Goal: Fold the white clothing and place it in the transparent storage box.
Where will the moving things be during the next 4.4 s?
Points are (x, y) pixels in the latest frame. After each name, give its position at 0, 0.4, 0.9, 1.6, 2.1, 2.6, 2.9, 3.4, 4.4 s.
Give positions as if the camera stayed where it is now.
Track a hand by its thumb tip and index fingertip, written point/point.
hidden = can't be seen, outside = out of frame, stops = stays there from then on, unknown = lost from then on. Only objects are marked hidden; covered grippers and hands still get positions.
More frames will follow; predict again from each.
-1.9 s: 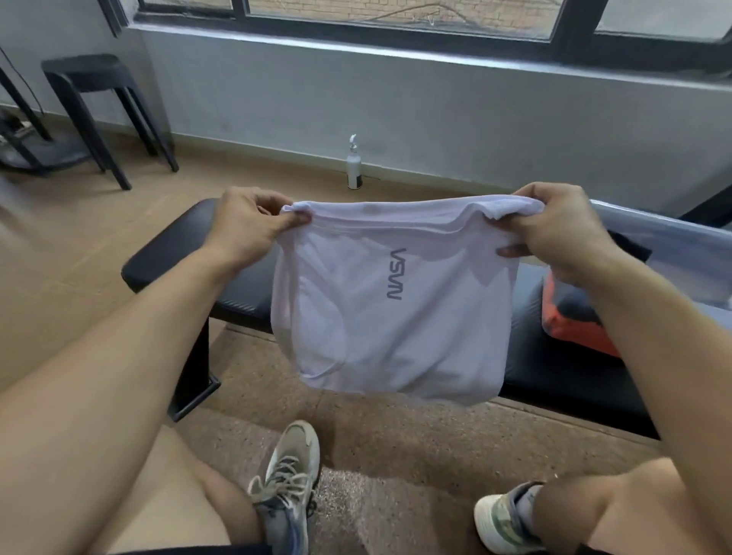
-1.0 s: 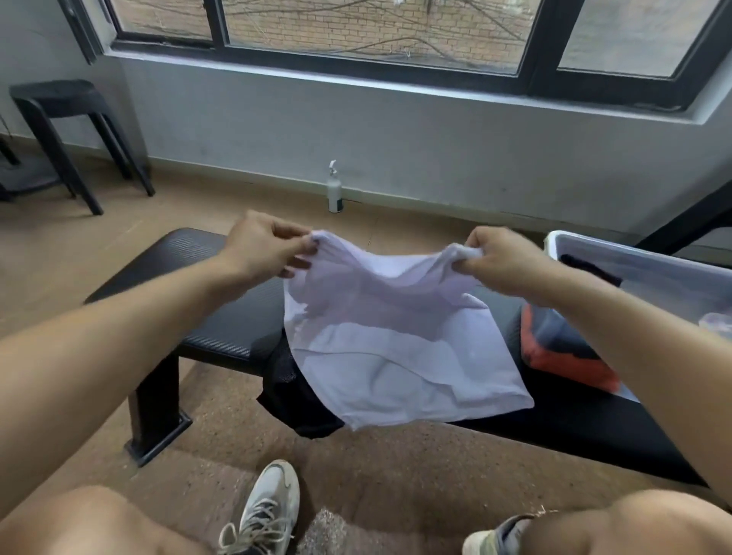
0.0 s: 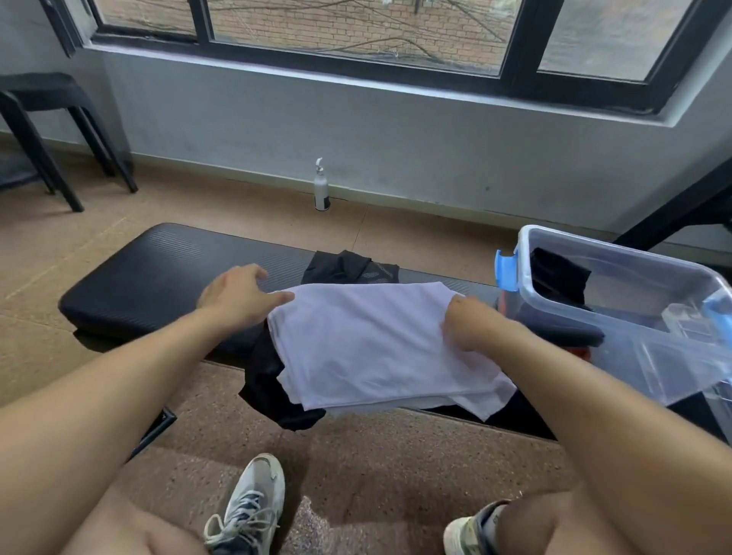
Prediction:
white T-shirt: (377, 346) (371, 344) (395, 315) (330, 332) (337, 327) (343, 321) (368, 319) (371, 331) (376, 359)
left hand: (296, 293)/(265, 283) (294, 289)/(278, 291) (291, 264)/(276, 250) (313, 268)/(307, 264) (316, 282)/(298, 288) (306, 284)/(296, 255) (339, 299)/(331, 256) (339, 279)/(328, 277) (369, 334)/(368, 318)
right hand: (453, 321)/(459, 311) (435, 331)/(453, 321) (450, 266)/(450, 250) (350, 304)/(339, 278) (359, 305)/(385, 314) (387, 311)/(370, 281) (419, 308)/(376, 278) (392, 317)/(382, 301) (394, 336)/(400, 332)

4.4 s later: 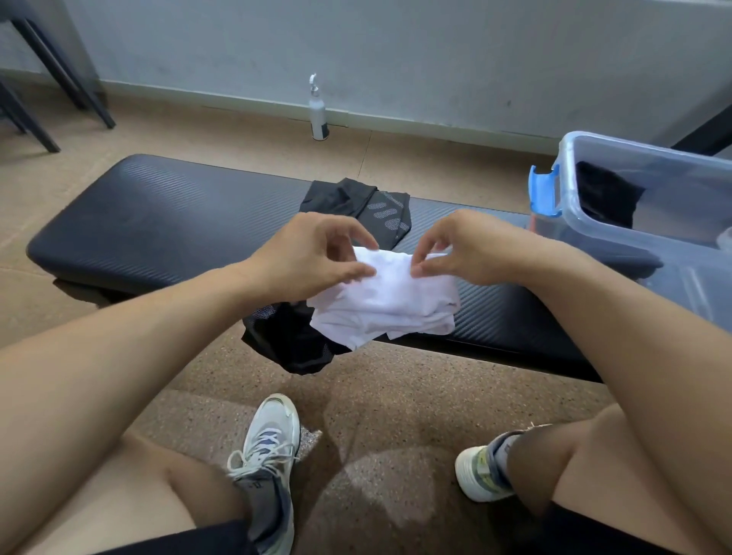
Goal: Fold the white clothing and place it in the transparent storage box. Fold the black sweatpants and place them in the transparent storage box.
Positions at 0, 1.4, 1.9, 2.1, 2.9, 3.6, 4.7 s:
white T-shirt: (387, 300) (488, 195) outside outside (696, 271) (689, 279) (643, 234)
black sweatpants with gray pattern: (315, 303) (315, 303) (315, 303) (315, 303) (315, 303) (315, 303) (316, 267)
left hand: (377, 272)/(376, 253) (481, 151)/(469, 137) (711, 229)/(632, 132) (701, 252)/(634, 141) (700, 249)/(647, 147) (698, 248)/(644, 137) (289, 220)/(285, 224)
right hand: (406, 273)/(413, 269) (490, 187)/(498, 175) outside outside (698, 233)/(707, 197) (668, 283)/(652, 230) (362, 254)/(370, 242)

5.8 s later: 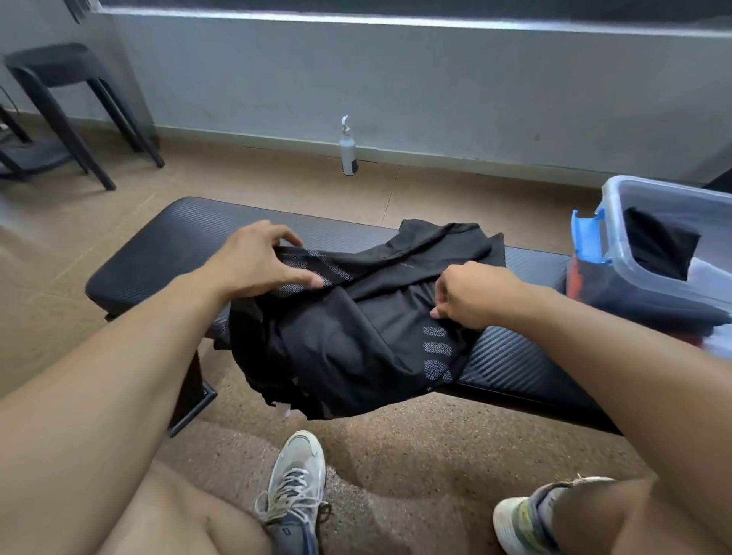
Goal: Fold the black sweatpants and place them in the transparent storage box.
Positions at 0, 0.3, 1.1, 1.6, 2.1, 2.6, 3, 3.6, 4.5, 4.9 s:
black sweatpants with gray pattern: (360, 323) (365, 338) (363, 336) (410, 336) (398, 323) (402, 332) (405, 336) (418, 332) (425, 337) (376, 331)
left hand: (324, 281)/(299, 254) (276, 244)/(280, 238) (360, 220)/(335, 258) (376, 344)/(364, 331) (329, 243)/(318, 251) (369, 236)/(369, 220) (389, 246)/(387, 232) (380, 264)/(381, 237) (409, 247)/(398, 250) (339, 209)/(337, 215)
right hand: (430, 308)/(446, 303) (423, 363)/(446, 360) (385, 273)/(402, 237) (406, 254)/(402, 268) (436, 272)/(452, 231) (412, 283)/(388, 245) (399, 255)/(395, 248) (424, 215)/(415, 205) (396, 251)/(411, 253) (372, 356)/(418, 316)

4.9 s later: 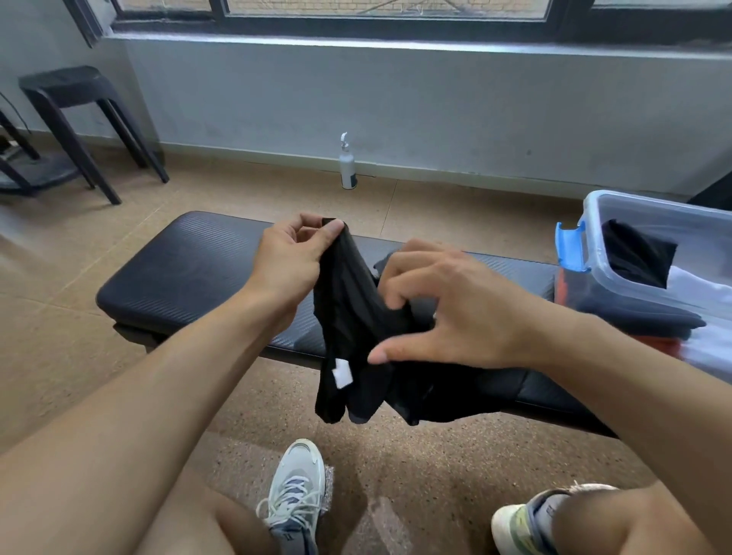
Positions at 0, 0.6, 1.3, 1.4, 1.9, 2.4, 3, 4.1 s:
black sweatpants with gray pattern: (372, 334) (347, 351) (383, 340) (385, 343) (361, 323) (313, 343) (367, 340) (401, 265)
left hand: (338, 222)/(336, 228) (243, 216)/(243, 222) (273, 227)/(273, 233) (271, 217)/(269, 218) (264, 194)/(271, 203) (236, 215)/(254, 238) (257, 227)/(277, 241) (297, 115)/(305, 122)
right hand: (367, 356)/(410, 319) (411, 280)/(459, 294) (465, 276)/(487, 270) (467, 250)/(505, 244) (450, 315)/(429, 277) (427, 352)/(443, 347) (462, 265)/(487, 252) (491, 126)/(495, 122)

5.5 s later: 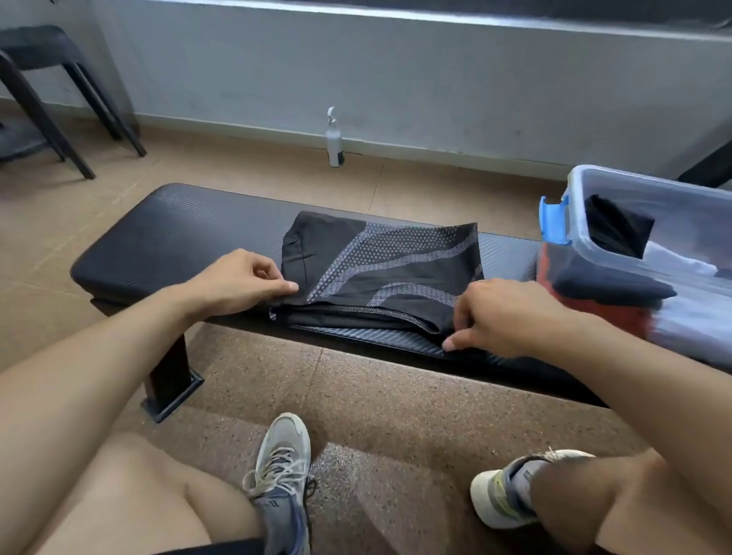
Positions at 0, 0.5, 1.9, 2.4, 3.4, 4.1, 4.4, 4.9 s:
black sweatpants with gray pattern: (380, 277) (390, 277) (380, 296) (378, 300) (371, 297) (391, 303) (390, 301) (398, 303)
left hand: (300, 287)/(280, 298) (340, 285)/(328, 253) (346, 243)/(330, 226) (325, 239)/(320, 227) (352, 336)/(361, 292) (374, 295)/(371, 293) (366, 270)/(373, 280) (383, 282)/(383, 262)
right hand: (441, 337)/(467, 330) (452, 297)/(479, 294) (334, 304)/(340, 284) (401, 288)/(429, 277) (399, 350)/(374, 323) (400, 309)/(402, 295) (413, 348)/(398, 262) (421, 292)/(404, 265)

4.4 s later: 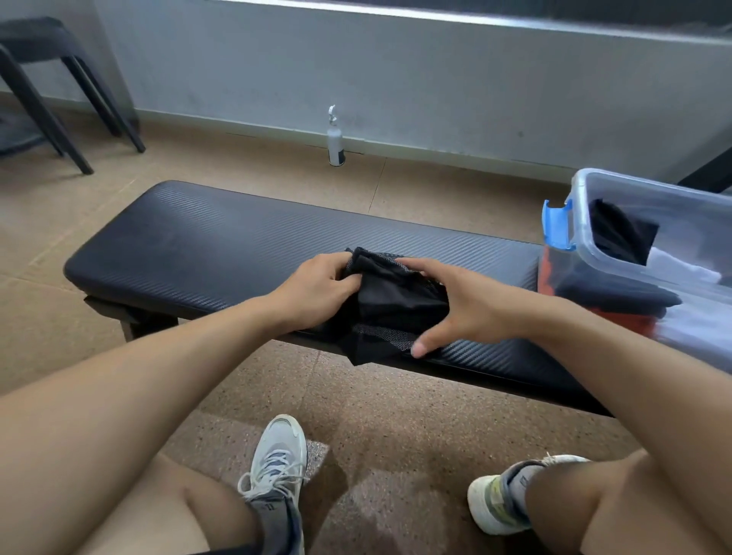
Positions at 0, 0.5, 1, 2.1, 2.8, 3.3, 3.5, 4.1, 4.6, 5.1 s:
black sweatpants with gray pattern: (389, 304) (396, 307) (384, 303) (389, 290) (381, 283) (397, 296) (390, 300) (380, 298) (433, 239) outside
left hand: (364, 273)/(371, 282) (382, 285)/(382, 265) (353, 265)/(363, 266) (370, 291)/(360, 261) (370, 270)/(360, 243) (387, 273)/(383, 260) (378, 270)/(360, 275) (369, 326)/(372, 272) (423, 261)/(425, 194) (707, 285)/(636, 186)
right hand: (411, 354)/(397, 265) (421, 296)/(403, 269) (401, 316)/(400, 274) (408, 307)/(414, 268) (384, 314)/(373, 273) (422, 277)/(410, 248) (398, 299)/(397, 253) (384, 331)/(382, 268) (454, 263)/(454, 212) outside

